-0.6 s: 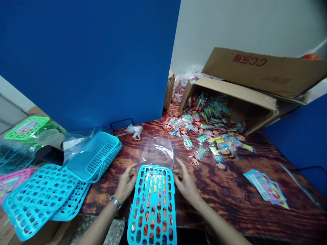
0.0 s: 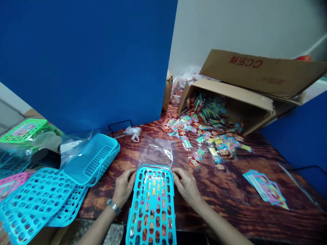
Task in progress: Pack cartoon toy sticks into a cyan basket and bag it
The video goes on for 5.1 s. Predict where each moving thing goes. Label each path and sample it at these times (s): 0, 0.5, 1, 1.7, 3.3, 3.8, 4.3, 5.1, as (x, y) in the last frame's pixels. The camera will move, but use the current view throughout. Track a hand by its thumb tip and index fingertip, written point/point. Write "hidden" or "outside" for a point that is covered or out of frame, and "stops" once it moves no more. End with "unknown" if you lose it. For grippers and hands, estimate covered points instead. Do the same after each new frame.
filled cyan basket with lid: (152, 206) (152, 206) (152, 206) (151, 213) (151, 217) (151, 203) (152, 190) (161, 205)
clear plastic bag: (155, 153) (157, 152) (156, 152) (154, 178) (148, 189) (148, 180) (148, 171) (159, 175)
left hand: (135, 173)/(137, 171) (138, 168)/(138, 172) (136, 170)/(137, 172) (126, 204)/(131, 200) (125, 215)/(131, 208) unknown
right hand: (174, 173)/(170, 173) (170, 167)/(170, 172) (172, 168)/(170, 171) (178, 211)/(168, 206) (173, 213)/(163, 199) unknown

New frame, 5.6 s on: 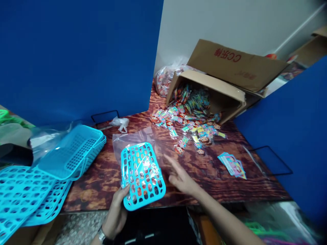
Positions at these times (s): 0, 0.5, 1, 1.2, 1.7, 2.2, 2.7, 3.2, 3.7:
filled cyan basket with lid: (142, 175) (144, 163) (145, 161) (144, 160) (144, 158) (143, 159) (141, 160) (140, 161) (143, 161)
clear plastic bag: (138, 158) (143, 153) (144, 153) (143, 153) (143, 153) (142, 154) (139, 155) (139, 155) (143, 154)
left hand: (130, 184)/(135, 178) (128, 179)/(137, 174) (128, 176)/(128, 170) (127, 172)/(128, 167) (122, 169)/(125, 170) (121, 168)/(125, 165) (119, 184)/(119, 173) (124, 180)/(117, 166) (134, 182)/(126, 167)
right hand: (168, 172)/(164, 153) (163, 175)/(161, 159) (157, 179)/(157, 162) (158, 175)/(155, 162) (158, 174)/(155, 162) (157, 176)/(153, 164) (156, 177)/(153, 164) (154, 179)/(153, 163) (155, 177)/(154, 163)

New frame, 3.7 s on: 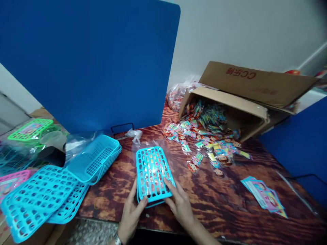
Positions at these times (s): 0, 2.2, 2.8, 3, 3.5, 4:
filled cyan basket with lid: (154, 174) (154, 163) stops
clear plastic bag: (154, 167) (155, 162) stops
cartoon label card: (272, 201) (270, 191) (168, 208) (164, 185) (157, 170) (153, 161)
left hand: (144, 196)/(137, 179) (148, 193)/(153, 193) (150, 186)/(154, 181) (149, 187)/(154, 183) stops
right hand: (166, 194)/(165, 178) (278, 190)/(277, 192) (174, 201)/(172, 204) (175, 188)/(174, 187) (155, 205)/(153, 184) (153, 198)/(151, 173)

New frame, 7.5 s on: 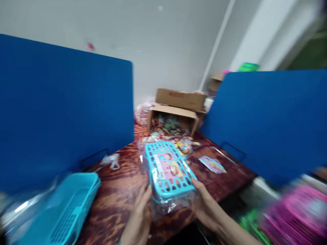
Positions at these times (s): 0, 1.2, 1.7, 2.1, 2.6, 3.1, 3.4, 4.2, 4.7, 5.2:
filled cyan basket with lid: (169, 173) outside outside outside outside hidden hidden hidden hidden hidden
clear plastic bag: (168, 174) outside outside outside outside hidden hidden hidden hidden hidden
cartoon label card: (168, 165) outside outside outside outside hidden hidden hidden hidden hidden
empty cyan basket with handles: (66, 208) (66, 208) (66, 208) (66, 208) (66, 208) (66, 208) (66, 208) (74, 203) (76, 205) (79, 206)
stack of empty cyan baskets: (73, 214) (73, 214) (73, 214) (73, 214) (73, 214) (73, 214) (73, 214) (80, 208) (84, 210) (86, 211)
left hand: (151, 186)/(155, 178) outside outside outside (276, 204)/(270, 202) (91, 230)/(82, 225) outside (57, 230)/(39, 241) outside outside

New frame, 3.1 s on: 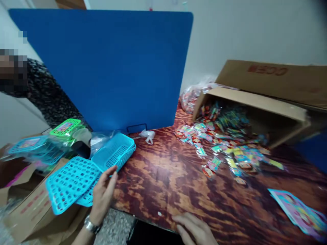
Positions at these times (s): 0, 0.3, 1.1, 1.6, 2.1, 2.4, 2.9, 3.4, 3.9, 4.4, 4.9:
empty cyan basket with handles: (113, 152) (113, 152) (116, 152) (117, 154) (119, 155) (117, 156) (114, 156) (118, 142) (126, 130) (161, 156) (163, 177)
stack of empty cyan baskets: (116, 157) (116, 157) (120, 157) (121, 159) (123, 160) (122, 162) (118, 164) (118, 164) (116, 162) (118, 161) (117, 155)
left hand: (118, 175)/(116, 168) (97, 166)/(91, 167) (106, 161)/(100, 162) (97, 163)/(101, 166) (104, 168)/(103, 169) (98, 168)/(100, 168) (91, 163)/(90, 164) (88, 169)/(83, 167) (96, 167)/(90, 161) (117, 187)/(117, 173) (122, 171)/(120, 162)
right hand: (174, 222)/(165, 215) (146, 159)/(143, 159) (134, 142)/(135, 139) (136, 142)/(137, 141) (136, 142)/(136, 140) (135, 142)/(135, 140) (133, 141)/(134, 139) (137, 131)/(139, 129) (146, 124)/(150, 121) (177, 145)/(177, 142) (176, 154)/(174, 152)

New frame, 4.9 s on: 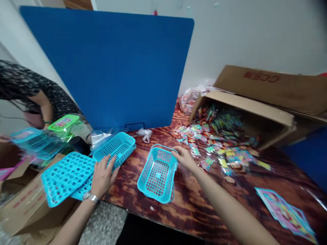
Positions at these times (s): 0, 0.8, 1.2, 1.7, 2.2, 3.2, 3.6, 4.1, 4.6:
empty cyan basket with handles: (159, 173) (147, 174) (148, 172) (156, 172) (156, 168) (165, 170) (173, 173) (172, 178) (172, 179)
left hand: (119, 166)/(118, 157) (123, 172)/(122, 164) (130, 189)/(130, 179) (135, 194)/(135, 196) (143, 180)/(150, 170) (161, 184)/(162, 180) (167, 174)/(175, 173) (171, 175)/(177, 174) (172, 176)/(177, 176)
right hand: (172, 152)/(170, 150) (168, 162)/(166, 158) (132, 205)/(130, 188) (159, 197)/(149, 196) (153, 213)/(145, 204) (188, 199)/(181, 193) (188, 185)/(182, 182) stops

